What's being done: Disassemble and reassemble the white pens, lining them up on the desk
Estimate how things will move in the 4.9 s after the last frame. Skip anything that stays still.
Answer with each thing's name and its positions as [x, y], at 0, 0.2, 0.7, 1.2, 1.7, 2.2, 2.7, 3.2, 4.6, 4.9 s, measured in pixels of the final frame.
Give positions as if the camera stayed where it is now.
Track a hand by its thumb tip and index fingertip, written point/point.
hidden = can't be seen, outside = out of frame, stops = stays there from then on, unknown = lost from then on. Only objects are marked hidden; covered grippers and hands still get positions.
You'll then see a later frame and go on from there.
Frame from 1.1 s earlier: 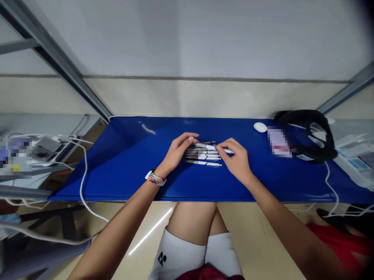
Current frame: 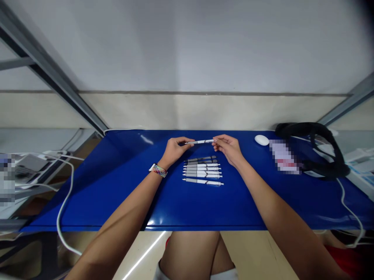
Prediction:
left hand: [194, 144]/[195, 141] [194, 145]/[194, 142] [190, 136]/[190, 147] [191, 138]/[193, 141] [191, 138]/[189, 142] [186, 138]/[187, 135] [185, 134]/[185, 142] [184, 131]/[185, 142] [185, 132]/[187, 143] [189, 135]/[190, 146]
right hand: [213, 139]/[214, 139] [214, 140]/[214, 140] [211, 142]/[212, 141] [214, 140]/[214, 140] [214, 139]/[214, 138] [219, 135]/[218, 135] [223, 134]/[223, 134] [225, 134]/[225, 134] [222, 135]/[222, 135] [216, 139]/[216, 138]

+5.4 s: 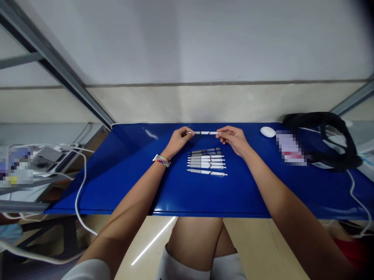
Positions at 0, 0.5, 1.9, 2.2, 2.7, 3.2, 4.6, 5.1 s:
left hand: [196, 132]/[193, 137] [195, 132]/[194, 124] [197, 134]/[196, 130] stops
right hand: [217, 133]/[217, 132] [217, 133]/[217, 132] [223, 125]/[215, 125] [222, 126]/[216, 124] [224, 124]/[217, 124] [225, 124]/[218, 124] [224, 126]/[219, 125] [223, 127]/[222, 124]

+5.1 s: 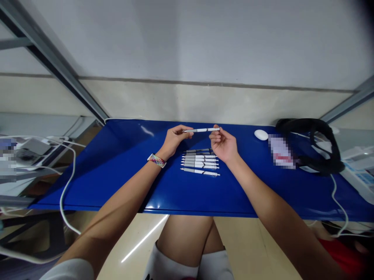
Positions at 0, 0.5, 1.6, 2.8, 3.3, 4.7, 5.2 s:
white pen with grey grip: [202, 130] [202, 129] [203, 130] [202, 129] [203, 130] [202, 149] [202, 151]
left hand: [193, 134]/[192, 130] [193, 134]/[192, 130] [194, 134]/[192, 130] [193, 134]/[192, 130] [193, 134]/[192, 131] [192, 147]/[194, 150] [192, 145]/[193, 149]
right hand: [218, 128]/[217, 125] [220, 125]/[216, 125] [220, 123]/[215, 124] [220, 127]/[216, 124] [221, 128]/[217, 124] [213, 146]/[210, 148] [214, 147]/[211, 149]

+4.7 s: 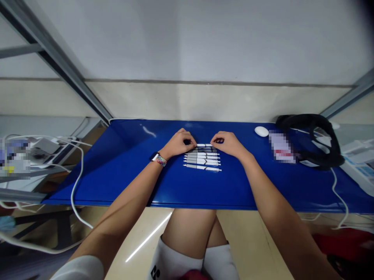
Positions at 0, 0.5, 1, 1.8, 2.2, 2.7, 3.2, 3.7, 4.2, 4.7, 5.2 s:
white pen with grey grip: [202, 167] [202, 167] [200, 167] [196, 168] [205, 134] [203, 134] [201, 132] [202, 132] [203, 129] [205, 128] [209, 128]
left hand: [194, 145]/[196, 147] [194, 143]/[195, 146] [185, 135]/[191, 134] [186, 134]/[191, 135] [190, 134]/[194, 129] [196, 135]/[196, 135] [192, 127]/[191, 137] [195, 131]/[194, 133] [189, 125]/[187, 137] [188, 127]/[188, 130] [189, 126]/[186, 133]
right hand: [214, 143]/[211, 145] [215, 144]/[212, 146] [205, 167]/[203, 168] [202, 170]/[202, 169] [208, 134]/[209, 138] [213, 132]/[213, 133] [211, 132]/[211, 130] [212, 130]/[212, 130] [215, 129]/[215, 127] [221, 123]/[221, 127] [227, 122]/[227, 127]

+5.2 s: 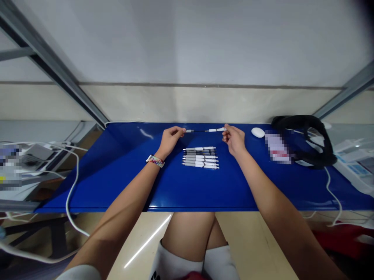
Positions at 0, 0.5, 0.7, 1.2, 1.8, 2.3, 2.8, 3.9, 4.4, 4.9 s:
white pen with grey grip: [206, 130] [206, 130] [203, 133] [200, 133] [200, 133] [200, 135] [201, 133] [200, 130] stops
left hand: [186, 129]/[184, 135] [186, 128]/[184, 136] [188, 129]/[186, 138] [191, 133]/[188, 134] [191, 135]/[191, 126] [191, 135]/[192, 135] [192, 136]/[191, 132] stops
right hand: [224, 123]/[225, 129] [223, 124]/[224, 129] [215, 128]/[216, 131] [210, 132]/[210, 132] [210, 131]/[210, 132] [210, 132]/[210, 132] [212, 130]/[211, 131] [216, 128]/[212, 126] stops

